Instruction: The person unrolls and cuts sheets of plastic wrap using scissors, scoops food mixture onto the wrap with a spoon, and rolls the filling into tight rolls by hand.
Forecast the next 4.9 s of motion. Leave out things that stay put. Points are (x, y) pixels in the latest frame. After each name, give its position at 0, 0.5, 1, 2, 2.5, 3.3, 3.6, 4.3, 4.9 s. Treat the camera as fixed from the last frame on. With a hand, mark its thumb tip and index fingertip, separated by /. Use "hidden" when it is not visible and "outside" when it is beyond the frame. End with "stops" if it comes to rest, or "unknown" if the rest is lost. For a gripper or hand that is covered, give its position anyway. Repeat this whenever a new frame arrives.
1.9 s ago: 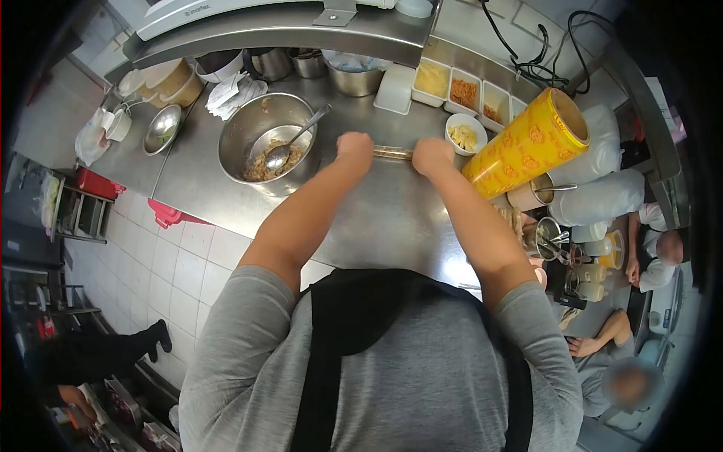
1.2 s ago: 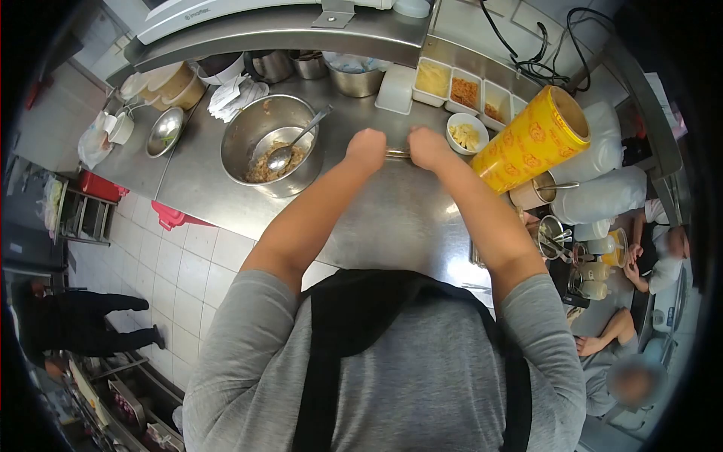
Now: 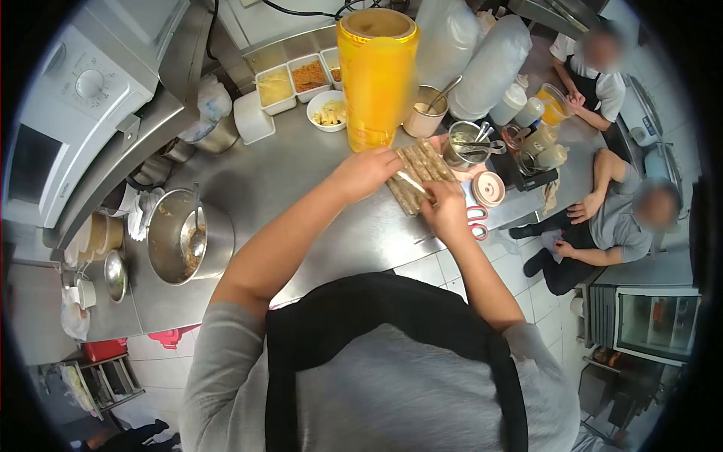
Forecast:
plastic-wrapped food roll: (411, 183) (444, 167) (444, 165) hidden hidden hidden hidden hidden hidden
yellow roll of plastic wrap: (375, 81) (375, 81) (375, 81) (375, 81) (375, 81) (283, 227) (278, 259) (283, 284) (295, 296)
left hand: (384, 175)/(395, 166) (416, 155)/(430, 148) (420, 152)/(441, 143) (413, 162)/(431, 143) (438, 126)/(464, 98) (223, 281)/(221, 271) (215, 299)/(215, 286) (223, 306)/(204, 295) (233, 284)/(227, 283)
right hand: (423, 200)/(423, 188) (440, 188)/(444, 174) (437, 192)/(440, 178) (439, 195)/(440, 170) (456, 215)/(457, 198) (405, 239)/(401, 232) (314, 228)/(310, 203) (277, 258)/(285, 251) (302, 270)/(309, 260)

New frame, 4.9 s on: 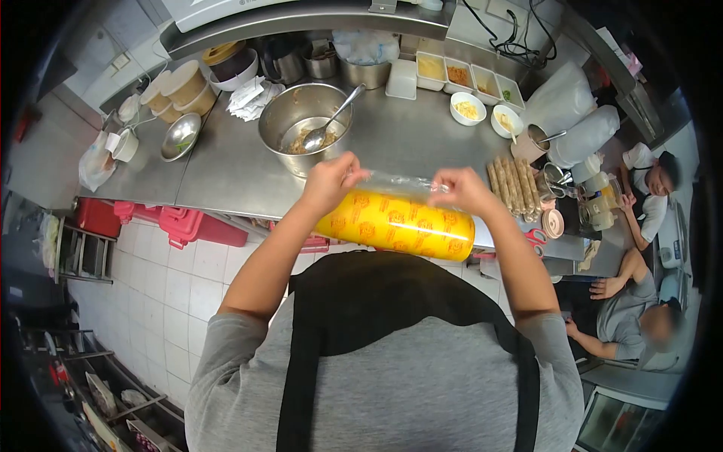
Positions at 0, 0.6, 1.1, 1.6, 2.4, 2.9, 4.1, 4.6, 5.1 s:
yellow roll of plastic wrap: (394, 224) (408, 240) (413, 249) (422, 231) (421, 212) (421, 212) (421, 212) (418, 228) (410, 266)
clear sheet of plastic wrap: (400, 186) (403, 212) (410, 216) (424, 175) (417, 163) (417, 162) (411, 172) stops
left hand: (361, 176)/(354, 173) (342, 206)/(344, 208) (355, 206)/(355, 209) (368, 128)/(363, 128) (375, 124)/(376, 119) (375, 117)/(377, 111) (409, 142)/(406, 117) (359, 218)/(355, 209) (369, 258)/(367, 250)
right hand: (432, 194)/(439, 191) (477, 210)/(473, 214) (480, 210)/(477, 215) (504, 159)/(501, 165) (468, 139)/(470, 138) (467, 139)/(463, 137) (499, 156)/(496, 157) (495, 239)/(488, 234) (470, 292)/(472, 279)

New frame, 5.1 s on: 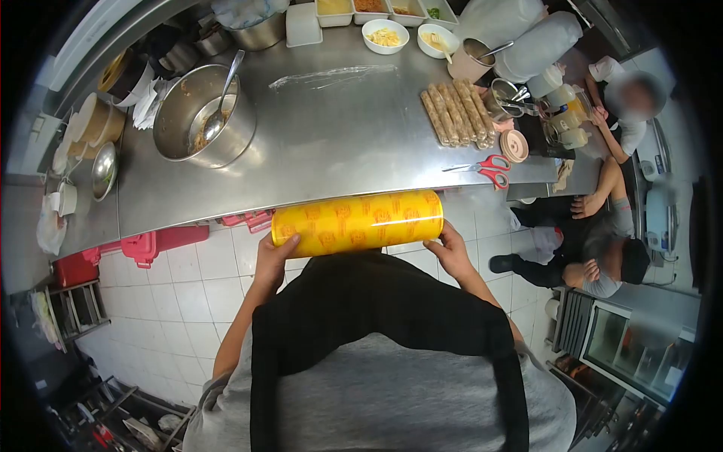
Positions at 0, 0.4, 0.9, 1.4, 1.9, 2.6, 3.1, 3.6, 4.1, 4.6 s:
yellow roll of plastic wrap: (357, 224) (355, 222) (355, 227) (355, 229) (358, 226) (360, 228) (316, 264) (104, 249) (106, 158) (99, 162)
red-handled scissors: (485, 169) (485, 169) (481, 200) (445, 200) (425, 197) (381, 203) (237, 254) (188, 182) (171, 162) (171, 162)
left hand: (298, 237)/(297, 226) (294, 230)/(295, 224) (297, 248)/(297, 241) (296, 251)/(296, 241) (297, 250)/(297, 240) (299, 254)/(298, 241) (291, 279)/(277, 267) (86, 269)/(71, 258) (75, 155)/(63, 148) (166, 162)/(163, 160)
right hand: (426, 243)/(426, 227) (501, 177)/(498, 165) (500, 211)/(495, 203) (463, 212)/(465, 205) (445, 208)/(449, 198) (398, 217)/(408, 201) (265, 263)/(269, 248) (189, 199)/(190, 187) (212, 94)/(213, 92) (208, 94)/(213, 94)

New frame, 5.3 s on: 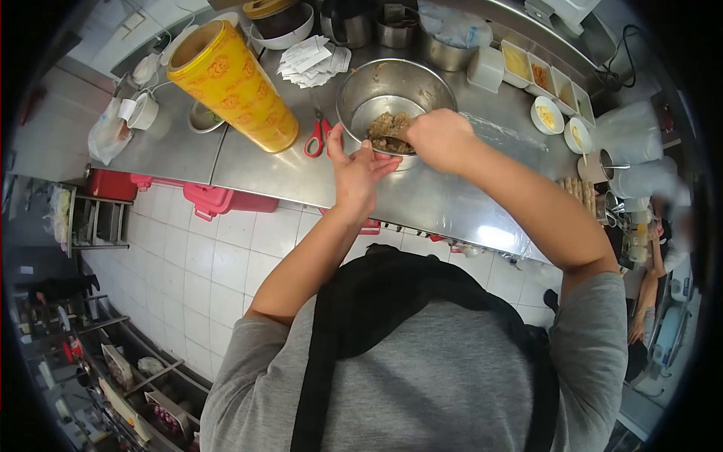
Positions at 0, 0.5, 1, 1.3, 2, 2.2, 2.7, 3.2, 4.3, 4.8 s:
metal spoon: (401, 141) (425, 118) (520, 199) (517, 203) (520, 203) (522, 202) (531, 208) (521, 214) (541, 221) (530, 219)
left hand: (368, 141)/(344, 128) (367, 142)/(348, 134) (453, 215)/(456, 209) (483, 246)/(490, 243) (525, 255)/(527, 249) (526, 256)/(530, 246) (533, 266)/(540, 258) (482, 251)/(492, 246) (445, 202)/(447, 196) (444, 204)/(446, 197)
right hand: (425, 145)/(424, 145) (467, 119)/(455, 115) (540, 233)/(538, 219) (531, 236)/(528, 222) (546, 224)/(537, 214) (544, 227)/(536, 216) (553, 232)/(546, 221) (547, 240)/(540, 227) (560, 241)/(554, 230) (551, 241)/(544, 232)

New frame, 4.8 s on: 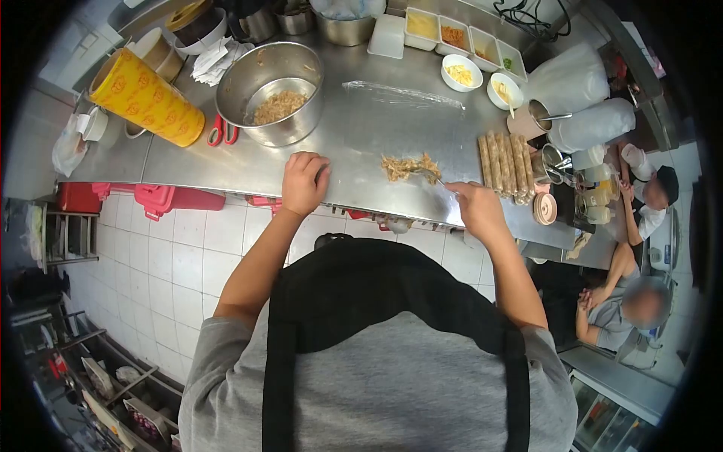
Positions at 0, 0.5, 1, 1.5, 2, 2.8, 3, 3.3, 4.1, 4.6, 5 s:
metal spoon: (434, 176) (425, 180) (412, 171) (452, 165) (431, 142) (288, 118) (284, 136) (300, 116) (408, 167) (439, 174) (437, 178)
large steel mixing pot: (270, 93) (270, 93) (270, 93) (270, 93) (270, 93) (284, 99) (290, 99) (281, 95) (270, 92) stops
left hand: (327, 170)/(327, 162) (327, 171)/(327, 164) (328, 171)/(327, 164) (327, 171)/(327, 163) (282, 152)/(272, 151) (261, 150)/(255, 158) (263, 150)/(255, 156) (257, 141)/(252, 151) (280, 147)/(279, 156) (292, 149)/(286, 153) (291, 149)/(285, 153)
right hand: (459, 197)/(448, 187) (451, 200)/(441, 189) (439, 190)/(427, 179) (472, 195)/(464, 181) (457, 158)/(445, 147) (318, 127)/(321, 128) (311, 148)/(315, 148) (348, 112)/(334, 110) (434, 191)/(425, 179) (462, 199)/(453, 189) (457, 198)/(450, 188)

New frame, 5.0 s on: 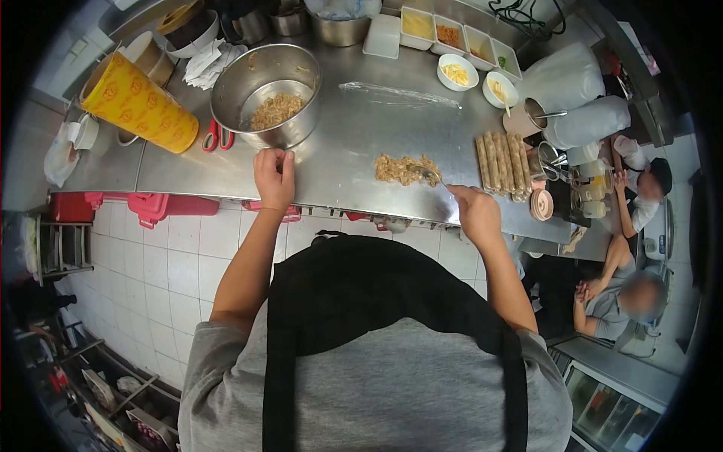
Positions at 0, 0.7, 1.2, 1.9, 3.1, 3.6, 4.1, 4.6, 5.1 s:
metal spoon: (437, 180) (413, 172) (405, 180) (434, 168) (456, 179) (460, 187) (460, 178) (416, 160) (271, 102)
left hand: (289, 153)/(283, 157) (290, 153)/(283, 158) (290, 154)/(284, 158) (291, 153)/(284, 159) (292, 153)/(286, 159) (294, 153)/(286, 159) (293, 154)/(286, 159) (293, 154)/(286, 159) (322, 201)/(318, 177)
right hand: (458, 199)/(451, 189) (437, 194)/(428, 185) (430, 200)/(419, 190) (464, 188)/(455, 180) (480, 200)/(473, 191) (482, 210)/(475, 202) (479, 189)/(471, 180) (442, 176)/(433, 170) (296, 96)/(295, 94)

